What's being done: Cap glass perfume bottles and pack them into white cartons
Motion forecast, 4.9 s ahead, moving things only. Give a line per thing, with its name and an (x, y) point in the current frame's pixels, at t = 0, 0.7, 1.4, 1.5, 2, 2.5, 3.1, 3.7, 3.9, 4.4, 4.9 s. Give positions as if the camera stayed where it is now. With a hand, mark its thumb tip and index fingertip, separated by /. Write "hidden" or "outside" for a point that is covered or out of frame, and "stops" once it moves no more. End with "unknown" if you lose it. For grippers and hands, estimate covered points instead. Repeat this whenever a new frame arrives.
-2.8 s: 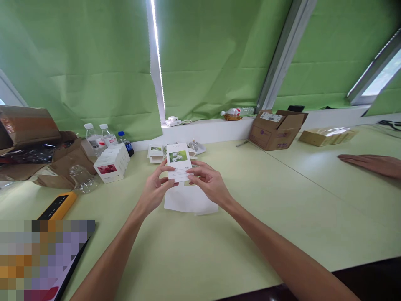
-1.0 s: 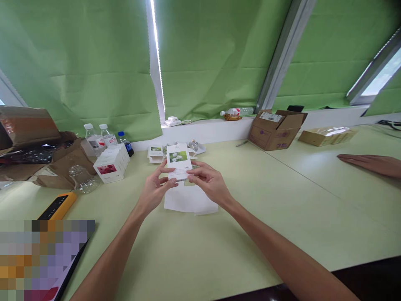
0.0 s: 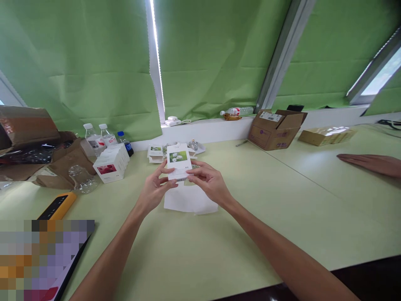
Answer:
white carton with green flower picture: (179, 162) (179, 162) (180, 162) (179, 163) (179, 170) (179, 173) (175, 179) (168, 180) (159, 180) (150, 187) (150, 187)
left hand: (177, 181)/(177, 174) (176, 180)/(176, 174) (173, 176)/(173, 166) (174, 177)/(169, 161) (174, 175)/(179, 169) (181, 184)/(176, 167) (173, 176)/(168, 173) (161, 170)/(160, 169) (155, 167)/(155, 170) (149, 167)/(144, 168) (161, 177)/(157, 182)
right hand: (192, 178)/(187, 173) (191, 178)/(187, 174) (192, 177)/(188, 175) (192, 177)/(188, 173) (190, 179)/(187, 173) (184, 194)/(185, 175) (187, 185)/(182, 177) (188, 184)/(183, 182) (188, 185)/(183, 186) (189, 185)/(183, 188) (203, 172)/(204, 180)

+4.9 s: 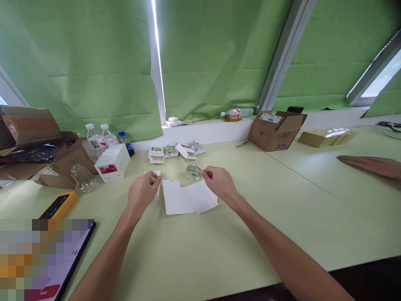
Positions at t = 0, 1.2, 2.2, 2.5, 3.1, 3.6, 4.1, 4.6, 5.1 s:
plain white cardboard insert: (189, 197) (191, 230) (187, 224) (181, 210) (176, 204) (177, 194) (180, 188) (184, 174) (184, 175)
left hand: (161, 177)/(158, 182) (186, 188)/(186, 190) (180, 182)/(182, 186) (174, 177)/(174, 181) (164, 171)/(165, 176) (159, 169)/(163, 171) (167, 172)/(172, 180) (175, 184)/(174, 176) (173, 182)/(173, 174)
right hand: (203, 173)/(204, 181) (192, 188)/(202, 192) (195, 178)/(193, 186) (196, 177)/(194, 182) (197, 175)/(192, 179) (192, 190)/(188, 192) (194, 186)/(187, 180) (197, 180)/(195, 178) (198, 174)/(193, 170)

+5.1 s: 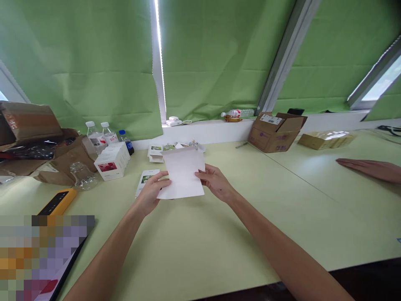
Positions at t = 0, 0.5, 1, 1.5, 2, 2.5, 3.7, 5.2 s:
plain white cardboard insert: (183, 174) (183, 171) (189, 162) (182, 167) (177, 168) (176, 172) (176, 179) (180, 181)
left hand: (172, 181)/(172, 173) (169, 176)/(171, 175) (161, 167)/(168, 163) (172, 174)/(170, 166) (168, 173)/(164, 163) (171, 174)/(168, 163) (185, 188)/(173, 171) (186, 194)/(175, 172)
right hand: (197, 174)/(192, 170) (198, 171)/(192, 165) (199, 168)/(191, 169) (196, 171)/(182, 177) (198, 166)/(186, 170) (191, 181)/(182, 176) (188, 190)/(183, 188) (187, 190)/(189, 197)

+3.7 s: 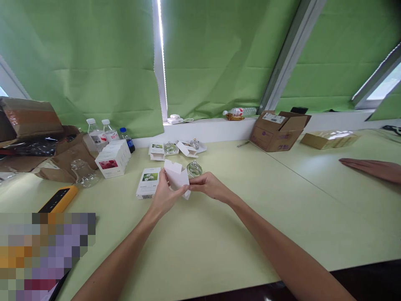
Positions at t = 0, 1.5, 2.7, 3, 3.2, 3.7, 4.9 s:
white carton with green flower picture: (148, 182) (148, 182) (148, 182) (148, 182) (148, 182) (148, 182) (156, 172)
left hand: (187, 186)/(174, 169) (187, 193)/(176, 171) (186, 183)/(174, 170) (186, 183)/(172, 170) (186, 183)/(170, 169) (168, 172)/(167, 167) (160, 176)/(152, 171)
right hand: (190, 188)/(184, 186) (188, 189)/(190, 195) (189, 191)/(181, 179) (187, 193)/(183, 186) (187, 192)/(183, 188) (191, 182)/(187, 176) (194, 187)/(192, 182)

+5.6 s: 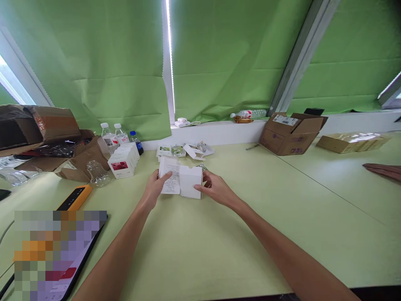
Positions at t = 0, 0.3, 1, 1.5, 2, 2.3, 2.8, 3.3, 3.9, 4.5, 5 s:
white carton with green flower picture: (170, 177) (172, 178) (176, 179) (184, 198) (186, 203) (188, 202) (185, 197) stops
plain white cardboard insert: (191, 181) (191, 182) (202, 172) (205, 165) (203, 166) (202, 166) (202, 168) (202, 169) stops
left hand: (172, 173)/(170, 172) (171, 172)/(168, 167) (172, 174)/(169, 164) (180, 189)/(182, 169) (183, 194)/(187, 175) (186, 190)/(187, 175) (183, 185)/(182, 173) (182, 184)/(182, 172) stops
right hand: (197, 186)/(198, 179) (197, 185)/(197, 180) (206, 172)/(206, 172) (211, 165)/(209, 165) (209, 167)/(207, 167) (208, 168)/(207, 168) (209, 169)/(208, 171) (208, 170)/(208, 173) (208, 167)/(206, 174) (212, 166)/(210, 166) (212, 169)/(212, 163)

